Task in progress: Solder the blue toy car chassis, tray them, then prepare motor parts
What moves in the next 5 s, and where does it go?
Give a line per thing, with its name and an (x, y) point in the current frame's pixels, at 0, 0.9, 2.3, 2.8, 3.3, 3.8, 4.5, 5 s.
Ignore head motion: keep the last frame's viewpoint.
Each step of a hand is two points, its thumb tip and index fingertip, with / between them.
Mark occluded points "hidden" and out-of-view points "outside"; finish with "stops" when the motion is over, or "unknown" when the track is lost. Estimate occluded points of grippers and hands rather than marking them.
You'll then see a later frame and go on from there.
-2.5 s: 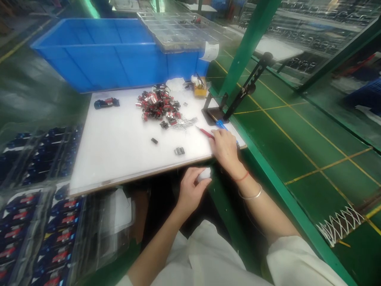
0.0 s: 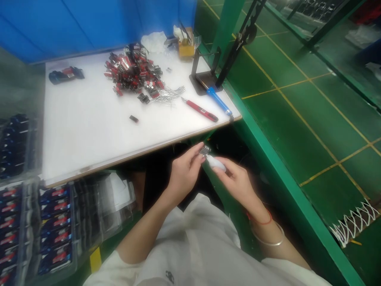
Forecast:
white glue bottle: (215, 163) (221, 165) (233, 163) (234, 163) stops
small silver and black toy engine block: (205, 150) (209, 152) (215, 155) stops
left hand: (201, 156)/(203, 144) (205, 159)/(212, 147) (210, 161)/(216, 149) (210, 161)/(216, 149) stops
right hand: (214, 168)/(210, 161) (218, 169)/(214, 162) (230, 165)/(227, 160) (231, 164)/(227, 159) stops

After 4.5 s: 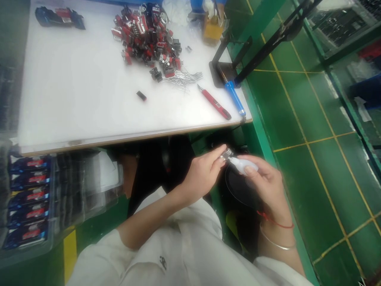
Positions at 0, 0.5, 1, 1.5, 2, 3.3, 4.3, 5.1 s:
white glue bottle: (244, 165) (244, 166) (244, 165) (243, 165) (244, 165) (248, 166) (254, 167) (249, 168)
right hand: (242, 166)/(238, 160) (241, 165)/(236, 159) (243, 164)/(238, 158) (243, 165)/(238, 158) (242, 166)/(238, 158) (245, 166)/(241, 159) (252, 166)/(246, 158) (247, 169)/(242, 160)

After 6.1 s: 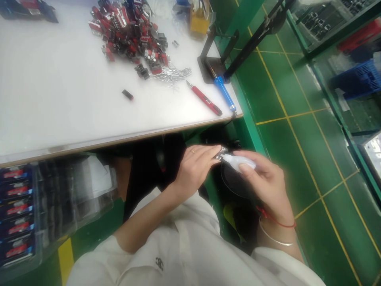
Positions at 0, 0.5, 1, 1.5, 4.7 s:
white glue bottle: (240, 163) (240, 163) (243, 161) (249, 145) hidden
small silver and black toy engine block: (221, 153) (222, 153) (220, 152) (211, 142) (132, 117)
left hand: (220, 160)/(223, 150) (220, 160)/(223, 150) (217, 158)/(221, 148) (208, 147)/(209, 138) (125, 126)/(129, 118)
right hand: (238, 164)/(233, 155) (238, 164)/(233, 156) (243, 161)/(236, 153) (248, 151)/(237, 141) unknown

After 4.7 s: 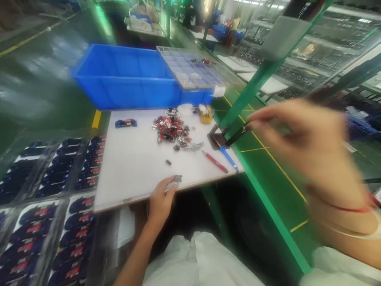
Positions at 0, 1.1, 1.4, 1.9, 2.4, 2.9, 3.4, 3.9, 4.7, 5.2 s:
small silver and black toy engine block: (177, 179) (149, 193) (152, 194) (168, 183) (195, 181) (197, 186) (197, 186) (197, 185) (199, 186) (203, 186)
small red and black engine cover: (168, 162) (162, 170) (162, 173) (174, 172) (199, 177) (199, 183) (201, 183) stops
left hand: (175, 185)/(175, 179) (150, 200)/(146, 194) (153, 200)/(148, 194) (168, 191)/(164, 185) (196, 184)/(192, 181) (198, 188)/(193, 186) (200, 186)/(193, 186) (199, 186)/(191, 185) (200, 187)/(195, 185) (203, 187)/(197, 186)
right hand: (238, 125)/(234, 125) (165, 170)/(162, 174) (165, 175)/(163, 178) (176, 175)/(175, 173) (201, 178)/(200, 176) (202, 184)/(200, 182) (204, 184)/(202, 182) (205, 184)/(202, 182) (206, 185)/(202, 185) (207, 186)/(204, 186)

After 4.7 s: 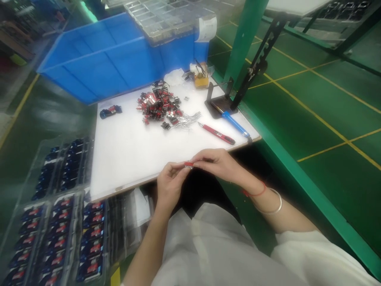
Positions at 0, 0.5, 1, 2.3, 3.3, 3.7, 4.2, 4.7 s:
small silver and black toy engine block: (189, 167) (189, 167) (190, 170) (193, 176) (187, 170) (179, 167) (174, 166) (170, 167)
small red and black engine cover: (189, 164) (189, 164) (190, 167) (192, 173) (186, 167) (178, 164) (172, 164) (167, 165)
left hand: (189, 167)/(185, 166) (189, 167)/(186, 167) (192, 178)/(184, 160) (192, 178)/(194, 172) (189, 175)/(188, 167) (182, 171)/(181, 165) (174, 169)/(173, 164) (169, 171)/(169, 166)
right hand: (194, 164)/(190, 165) (194, 165)/(189, 167) (194, 168)/(190, 169) (196, 176)/(192, 173) (189, 170)/(185, 167) (179, 169)/(179, 163) (181, 115)/(181, 113) (179, 114)/(176, 111)

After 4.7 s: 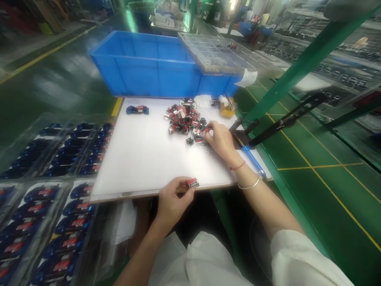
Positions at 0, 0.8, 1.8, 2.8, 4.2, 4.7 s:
small silver and black toy engine block: (193, 184) (199, 192) (201, 193) (201, 194) (203, 198) (210, 202)
small red and black engine cover: (192, 181) (198, 188) (199, 190) (199, 191) (202, 194) (209, 198)
red and black toy engine assembly: (207, 131) (212, 149) (209, 155) (209, 156) (187, 163) (187, 163)
left hand: (192, 188)/(193, 182) (198, 195)/(200, 189) (200, 196)/(201, 190) (201, 198)/(200, 192) (201, 200)/(202, 193) (210, 205)/(211, 199)
right hand: (207, 133)/(205, 130) (214, 152)/(210, 147) (211, 157)/(207, 154) (207, 163)/(204, 151) (208, 182)/(201, 172) (214, 201)/(209, 196)

